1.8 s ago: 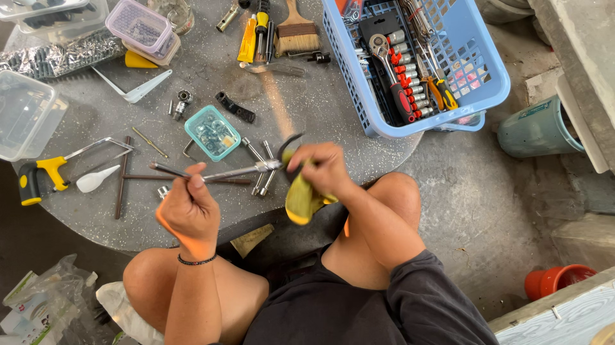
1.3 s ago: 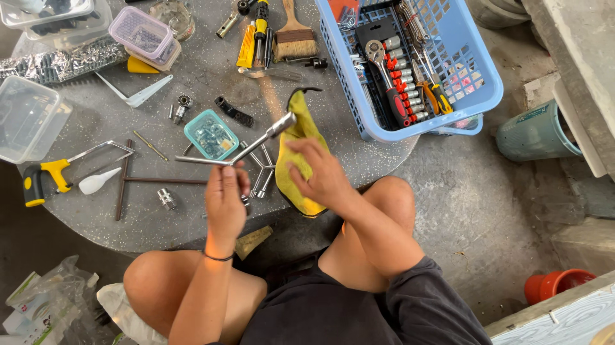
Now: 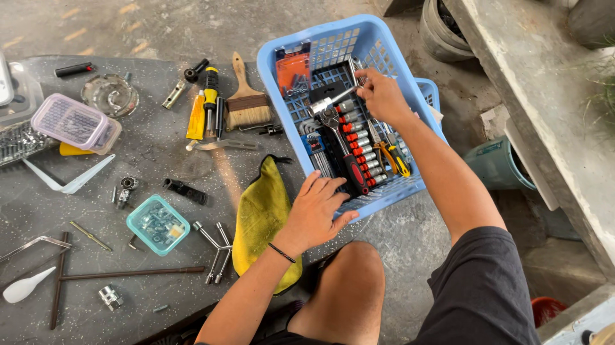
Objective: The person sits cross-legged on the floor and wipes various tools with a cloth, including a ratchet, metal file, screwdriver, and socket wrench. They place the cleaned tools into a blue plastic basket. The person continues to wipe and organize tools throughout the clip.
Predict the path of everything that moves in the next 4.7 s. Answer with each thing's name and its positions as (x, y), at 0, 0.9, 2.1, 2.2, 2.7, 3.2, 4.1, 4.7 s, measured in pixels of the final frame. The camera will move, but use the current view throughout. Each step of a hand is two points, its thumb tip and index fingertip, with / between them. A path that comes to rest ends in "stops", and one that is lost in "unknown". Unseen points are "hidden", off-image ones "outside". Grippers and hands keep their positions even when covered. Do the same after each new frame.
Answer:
small chrome Y-shaped socket wrenches: (219, 249) (219, 249) (219, 249) (219, 249) (219, 263) (228, 250) (267, 268) (279, 269)
left hand: (356, 215)/(345, 197) (356, 214)/(345, 197) (352, 214)/(341, 187) (340, 218)/(330, 183) (225, 288)/(208, 275) (231, 261)/(226, 263) (261, 303)/(259, 287) (276, 308)/(265, 284)
right hand: (359, 91)/(357, 75) (357, 88)/(358, 77) (390, 64)/(385, 57) (407, 105)/(403, 107) (257, 295)/(248, 280) (269, 264)/(273, 240) (268, 292)/(258, 279) (288, 281)/(276, 274)

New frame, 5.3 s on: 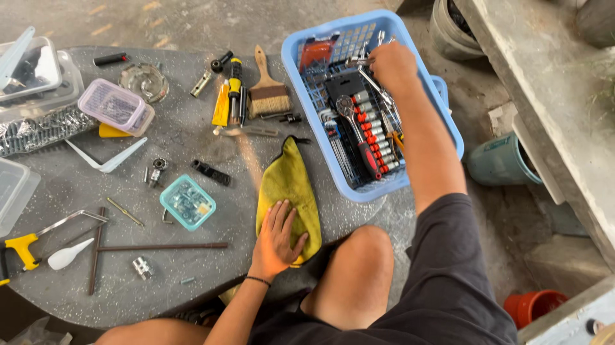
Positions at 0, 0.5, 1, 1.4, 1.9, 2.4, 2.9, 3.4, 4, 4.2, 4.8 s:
small chrome Y-shaped socket wrenches: (375, 54) (358, 59) (362, 72) stops
flat metal hook wrench: (247, 131) (247, 131) (247, 131) (247, 131) (247, 131) (252, 134) (223, 160) (240, 170) (324, 237) (342, 237) (329, 237)
black cylindrical socket tool: (211, 172) (211, 172) (211, 172) (211, 172) (211, 172) (211, 172) (212, 183) (232, 182) (270, 254) (276, 256) (373, 103)
left hand: (305, 235)/(293, 209) (304, 234)/(293, 208) (304, 235)/(293, 209) (306, 234)/(294, 209) (285, 241)/(284, 234) (180, 327)/(178, 322) (172, 344)/(173, 340) (198, 315)/(192, 303) (276, 260)/(265, 232) (282, 259)/(273, 231) (348, 103)/(368, 85)
right hand: (374, 68)/(370, 61) (357, 76)/(358, 69) (378, 66)/(383, 60) (354, 92)/(362, 83) (272, 232)/(266, 218) (251, 151)/(251, 131) (228, 180)/(240, 160) (243, 187)/(252, 182) (317, 260)/(302, 261) (355, 239)/(334, 269) (334, 253)/(314, 258)

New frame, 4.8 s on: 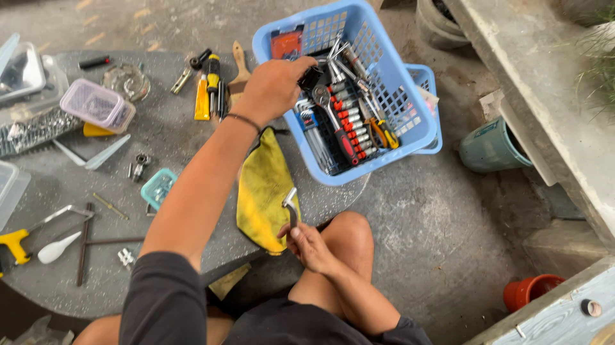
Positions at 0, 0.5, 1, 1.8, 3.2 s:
yellow cloth with black trim: (266, 192) (266, 192) (266, 192) (266, 192) (282, 237)
flat metal hook wrench: (293, 216) (319, 216) (287, 209) (211, 234) (266, 231)
left hand: (297, 83)/(313, 63) (297, 82)/(297, 84) (270, 158)/(278, 152) (201, 247)/(225, 242) (254, 242)/(262, 243)
right hand: (295, 229)/(280, 236) (330, 220)/(303, 227) (291, 218)/(285, 210) (275, 206)/(288, 185) (285, 232)/(278, 216)

